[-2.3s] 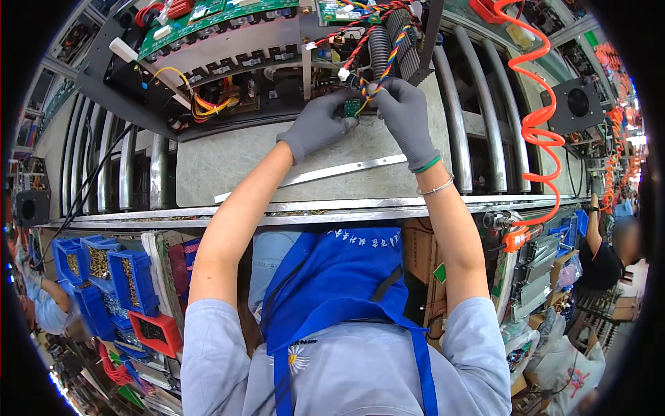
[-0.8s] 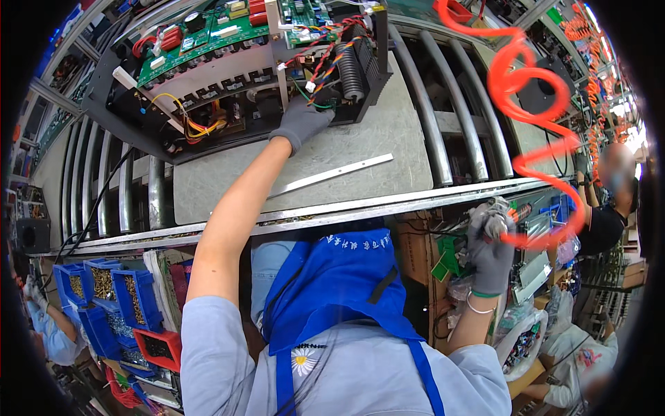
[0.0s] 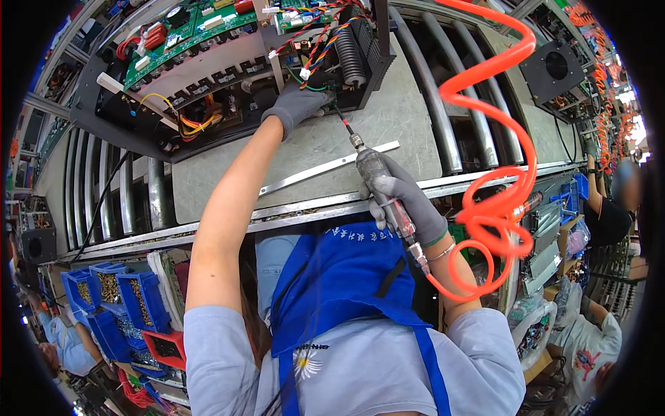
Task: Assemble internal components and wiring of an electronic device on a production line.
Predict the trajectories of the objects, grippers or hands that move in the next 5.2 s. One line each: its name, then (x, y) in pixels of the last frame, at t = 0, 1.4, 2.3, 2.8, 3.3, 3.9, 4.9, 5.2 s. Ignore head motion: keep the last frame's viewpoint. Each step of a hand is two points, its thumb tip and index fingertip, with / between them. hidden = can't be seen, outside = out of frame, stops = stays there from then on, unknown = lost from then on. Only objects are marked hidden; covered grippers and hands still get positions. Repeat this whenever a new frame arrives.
pneumatic screwdriver with orange coiled hose: (382, 187) (381, 190) (377, 192) (372, 190) (362, 197) (354, 190) (348, 187) (350, 186)
left hand: (328, 101)/(324, 101) (333, 99)/(332, 83) (329, 99)/(328, 83) (321, 102)/(325, 85) (326, 103)/(327, 89) (324, 100)/(324, 87) stops
right hand: (380, 182)/(364, 160) (389, 164)/(363, 177) (374, 177)/(357, 163) (369, 178)/(352, 163) (351, 193)/(353, 159) (338, 189)/(352, 154) (335, 187)/(347, 153) (334, 182)/(346, 156)

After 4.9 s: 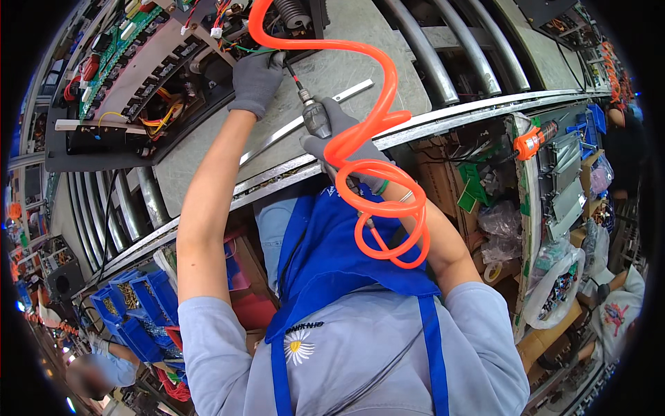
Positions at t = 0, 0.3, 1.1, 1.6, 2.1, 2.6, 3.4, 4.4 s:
pneumatic screwdriver with orange coiled hose: (326, 140) (328, 140) (330, 135) (330, 135) (333, 134) (358, 134) (326, 73) (326, 73)
long silver metal bar: (288, 129) (288, 129) (288, 129) (288, 129) (288, 129) (288, 129) (248, 160) (96, 37)
left hand: (283, 56)/(277, 51) (284, 56)/(278, 49) (287, 51)/(280, 44) (284, 52)/(279, 42) (283, 51)/(283, 36) (255, 73)/(249, 54) (233, 173)/(230, 168) (55, 150)/(51, 133)
right hand: (306, 144)/(317, 104) (304, 138)/(317, 108) (305, 136)/(318, 102) (304, 133)/(318, 103) (309, 133)/(318, 102) (363, 92)/(320, 123) (375, 59)/(337, 73) (118, 5)/outside

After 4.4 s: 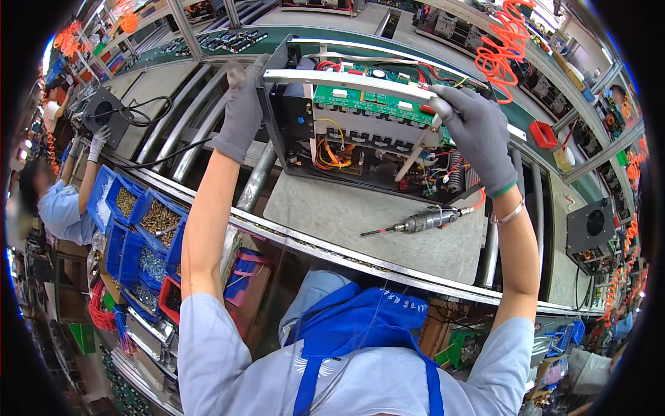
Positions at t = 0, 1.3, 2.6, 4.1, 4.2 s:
long silver metal bar: (400, 89) (408, 95) (553, 101) (404, 87) (401, 86)
left hand: (260, 75)/(262, 57) (289, 82)/(270, 50) (505, 100)/(502, 87) (295, 124)/(278, 99) (294, 124)/(278, 99)
right hand: (433, 102)/(433, 87) (431, 107)/(430, 92) (576, 119)/(553, 123) (422, 105)/(438, 100) (423, 105)/(438, 100)

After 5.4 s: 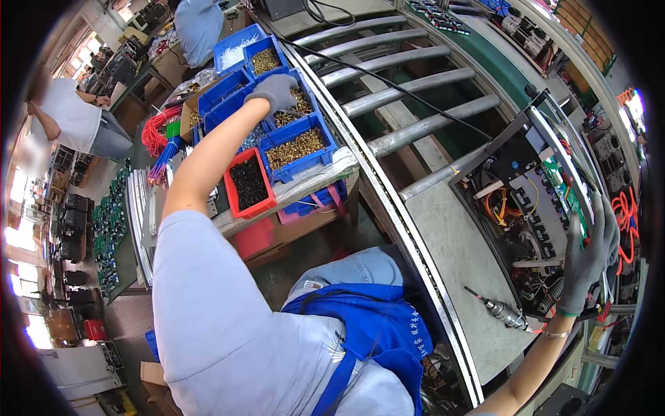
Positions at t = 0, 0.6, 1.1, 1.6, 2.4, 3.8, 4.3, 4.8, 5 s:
pneumatic screwdriver with orange coiled hose: (506, 314) (506, 314) (506, 314) (506, 314) (506, 314) (506, 314) (506, 314) (506, 356) (491, 395)
long silver metal bar: (577, 187) (582, 188) (586, 202) (586, 202) (591, 209) (585, 222) (585, 213) stops
left hand: (291, 99)/(295, 88) (302, 84)/(300, 85) (426, 164)/(432, 161) (488, 227)/(492, 230) (468, 235)/(468, 244) (593, 254)/(601, 251) (576, 284)/(592, 287) (487, 357)/(505, 343) (477, 383)/(503, 375)
right hand: (584, 218)/(600, 195) (563, 206)/(581, 177) (478, 201)/(482, 180) (529, 218)/(529, 219) (561, 161)/(580, 164) (594, 269)/(597, 276) (580, 345)/(593, 349) (488, 366)/(488, 355) (491, 377)/(498, 370)

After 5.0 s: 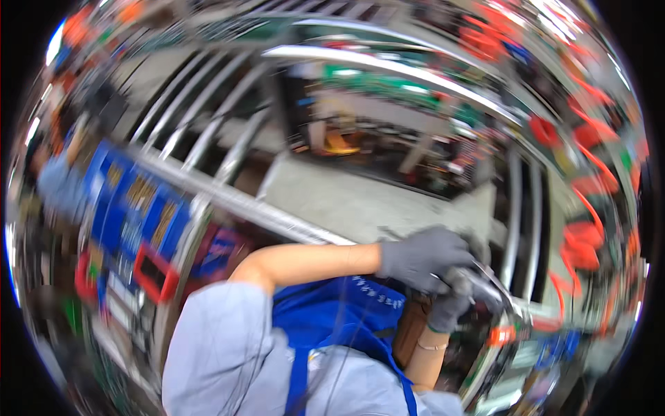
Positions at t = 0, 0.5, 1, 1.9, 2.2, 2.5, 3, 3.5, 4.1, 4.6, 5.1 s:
pneumatic screwdriver with orange coiled hose: (476, 289) (453, 238) (442, 217) (484, 241) (480, 226) (491, 244) (512, 247) (530, 174) (413, 16) outside outside
yellow wire with ring terminal: (346, 104) (346, 104) (346, 104) (346, 104) (346, 104) (346, 104) (346, 104) (320, 67) (302, 62) (305, 67) (311, 73)
left hand: (444, 291)/(465, 265) (151, 238)/(148, 226) (157, 265)/(154, 263) (328, 162)/(345, 171) (327, 155)/(345, 170) (346, 162)/(359, 182) (363, 157)/(371, 163) (326, 75)/(321, 73) (304, 68)/(301, 78) (304, 72)/(301, 72) (305, 55)/(302, 42)
right hand: (458, 275)/(462, 264) (419, 228)/(428, 209) (406, 202)/(413, 190) (473, 248)/(507, 179) (451, 222)/(485, 149) (472, 245)/(508, 188) (518, 245)/(547, 194) (571, 182)/(583, 91) outside outside outside

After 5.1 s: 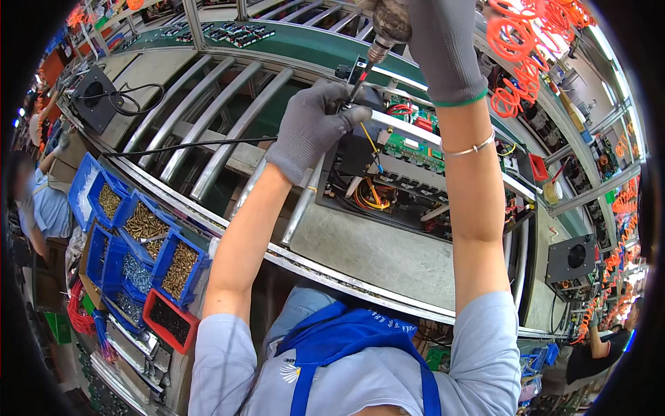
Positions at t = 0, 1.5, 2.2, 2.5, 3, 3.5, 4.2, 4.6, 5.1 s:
pneumatic screwdriver with orange coiled hose: (395, 16) outside (417, 395) outside outside (462, 383) (569, 356) (608, 259) (604, 196)
left hand: (366, 115)/(358, 94) (357, 109)/(354, 97) (355, 261)/(362, 254) (356, 288)/(366, 288) (367, 296)/(379, 292) (383, 281)/(391, 289) (511, 240)/(501, 249) (522, 217)/(508, 183) (520, 213)/(514, 178)
right hand: outside outside (427, 395)/(423, 399) outside outside (469, 385)/(490, 360) (565, 366)/(595, 348) (599, 230)/(607, 217) (605, 176)/(609, 165)

